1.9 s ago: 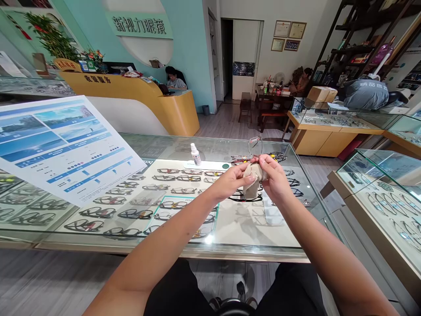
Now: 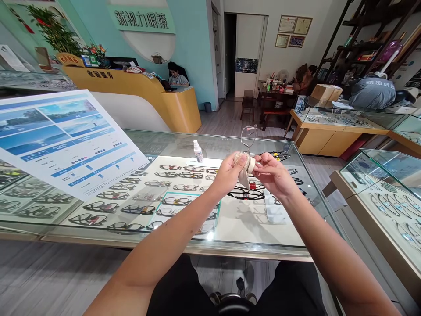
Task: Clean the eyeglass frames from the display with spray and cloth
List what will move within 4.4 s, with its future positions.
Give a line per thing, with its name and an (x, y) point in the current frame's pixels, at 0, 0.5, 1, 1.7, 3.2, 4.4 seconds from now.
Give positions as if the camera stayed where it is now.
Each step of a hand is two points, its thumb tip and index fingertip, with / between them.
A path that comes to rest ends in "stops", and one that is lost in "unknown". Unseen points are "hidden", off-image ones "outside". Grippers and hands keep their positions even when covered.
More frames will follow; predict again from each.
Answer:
clear thin-framed eyeglasses: (249, 147) (254, 152) (259, 156) (259, 154) (258, 155) (252, 152)
left hand: (248, 155)/(249, 162) (254, 159)/(250, 165) (259, 167)/(253, 173) (261, 171)/(257, 167) (259, 165)/(253, 168) (255, 161)/(250, 165)
right hand: (257, 171)/(265, 163) (258, 164)/(268, 162) (260, 163)/(272, 161) (260, 163)/(272, 164) (256, 172)/(272, 167) (253, 167)/(272, 168)

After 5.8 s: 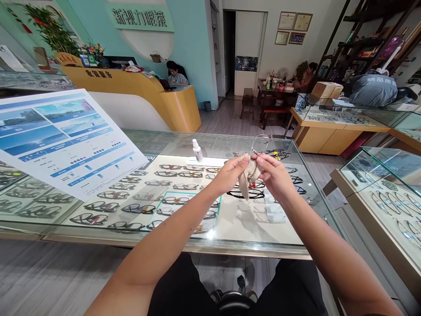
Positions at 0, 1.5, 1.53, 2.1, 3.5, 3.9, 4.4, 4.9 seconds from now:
clear thin-framed eyeglasses: (257, 152) (272, 144) (272, 144) (277, 145) (253, 156) (249, 156) (249, 155) (260, 154)
beige cleaning cloth: (248, 174) (216, 175) (216, 176) (215, 181) stops
small white spray bottle: (197, 150) (197, 150) (197, 150) (196, 150) (222, 156) (233, 161) (232, 160) (243, 166)
left hand: (250, 157)/(252, 168) (223, 159)/(222, 162) (223, 161)/(222, 163) (205, 151)/(193, 143) (212, 132)/(228, 159) (237, 150)/(235, 163) (237, 150)/(236, 162) (251, 164)/(242, 171)
right hand: (257, 158)/(255, 159) (276, 146)/(274, 152) (276, 146)/(273, 152) (273, 153)/(272, 153) (253, 162)/(255, 164) (248, 166)/(250, 169) (248, 166)/(250, 169) (260, 154)/(261, 160)

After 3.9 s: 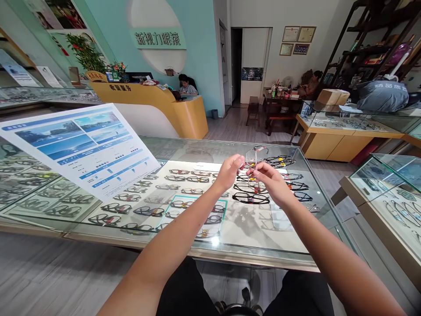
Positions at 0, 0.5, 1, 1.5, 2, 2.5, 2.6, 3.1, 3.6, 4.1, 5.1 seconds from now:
clear thin-framed eyeglasses: (255, 162) (254, 161) (265, 159) (264, 160) (265, 159) (265, 160) (265, 160) (267, 158) (266, 157) (270, 154) (265, 156)
beige cleaning cloth: (224, 183) (224, 183) (224, 183) (224, 183) (224, 183) (224, 183) (224, 183) (231, 177) (231, 165) (257, 170) (261, 179)
small white spray bottle: (239, 166) (239, 165) (249, 171) (232, 157) (208, 150) (210, 154) stops
left hand: (243, 155)/(242, 168) (244, 156)/(242, 167) (257, 169)/(248, 176) (238, 151)/(235, 161) (214, 153)/(212, 152) (216, 158)/(210, 153) (215, 155)/(204, 144) (226, 185)/(225, 176) (228, 160)/(227, 161) (252, 160)/(252, 162) (266, 175)/(268, 170)
right hand: (254, 171)/(256, 174) (254, 171)/(256, 174) (266, 160)/(266, 165) (265, 161)/(266, 166) (266, 161)/(268, 166) (266, 160)/(268, 166) (266, 160)/(268, 166) (268, 158)/(269, 165) (268, 159)/(270, 165) (273, 156)/(272, 159) (267, 161)/(267, 164)

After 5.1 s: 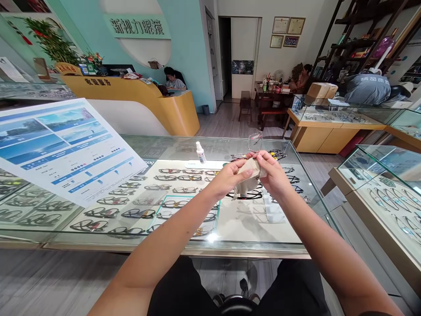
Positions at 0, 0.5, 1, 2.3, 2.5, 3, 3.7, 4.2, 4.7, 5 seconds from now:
clear thin-framed eyeglasses: (255, 151) (254, 151) (255, 151) (254, 154) (256, 154) (243, 157) (240, 159) stops
beige cleaning cloth: (248, 176) (247, 172) (247, 178) (244, 177) (243, 175) (228, 167) stops
left hand: (256, 170)/(259, 165) (254, 163)/(258, 163) (253, 167)/(261, 169) (249, 158)/(256, 163) (246, 155)/(250, 164) (232, 145)/(236, 159) (241, 156)/(242, 156) (243, 155)/(238, 160) (247, 161)/(242, 157) (235, 148)/(237, 162)
right hand: (257, 156)/(257, 160) (254, 157)/(254, 162) (257, 155)/(256, 161) (251, 160)/(253, 165) (256, 157)/(257, 162) (248, 162)/(247, 169) (245, 167)/(243, 174) (242, 170)/(241, 177) (244, 167)/(244, 174) (242, 168)/(241, 175)

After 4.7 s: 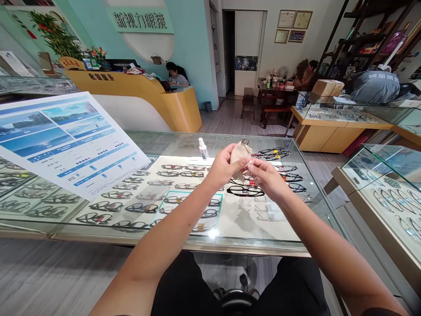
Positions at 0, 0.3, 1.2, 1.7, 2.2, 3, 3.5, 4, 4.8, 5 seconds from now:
clear thin-framed eyeglasses: (244, 154) (242, 156) (250, 158) (280, 123) (283, 92) (264, 87) (265, 85) (267, 88) (272, 86) (272, 83)
beige cleaning cloth: (240, 162) (237, 163) (224, 156) stops
left hand: (251, 157)/(246, 154) (239, 144)/(240, 159) (232, 161)/(236, 143) (285, 144)/(275, 103) (274, 108)/(255, 71) (253, 97)/(237, 78) (255, 97)/(232, 77) (259, 99)/(237, 78) stops
right hand: (248, 164)/(248, 171) (245, 165)/(244, 172) (263, 158)/(266, 164) (292, 121)/(295, 135) (302, 108)/(313, 76) (286, 102)/(293, 84) (287, 100)/(294, 85) (284, 104)/(290, 86) (292, 99)/(302, 82) (293, 98)/(306, 80)

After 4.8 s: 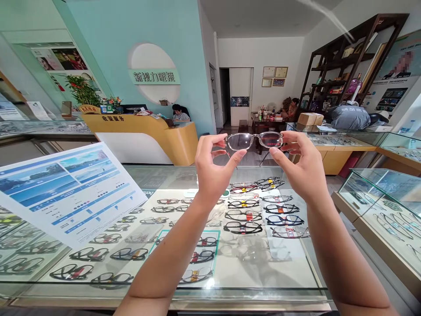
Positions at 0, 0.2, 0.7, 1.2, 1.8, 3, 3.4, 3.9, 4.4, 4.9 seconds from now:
right hand: (272, 150)/(278, 136) (272, 149)/(280, 135) (271, 153)/(279, 138) (273, 154)/(281, 140) (280, 153)/(290, 139) (274, 160)/(281, 149) (274, 161)/(283, 149) (277, 155)/(285, 140) (277, 152)/(285, 137) (273, 157)/(278, 143)

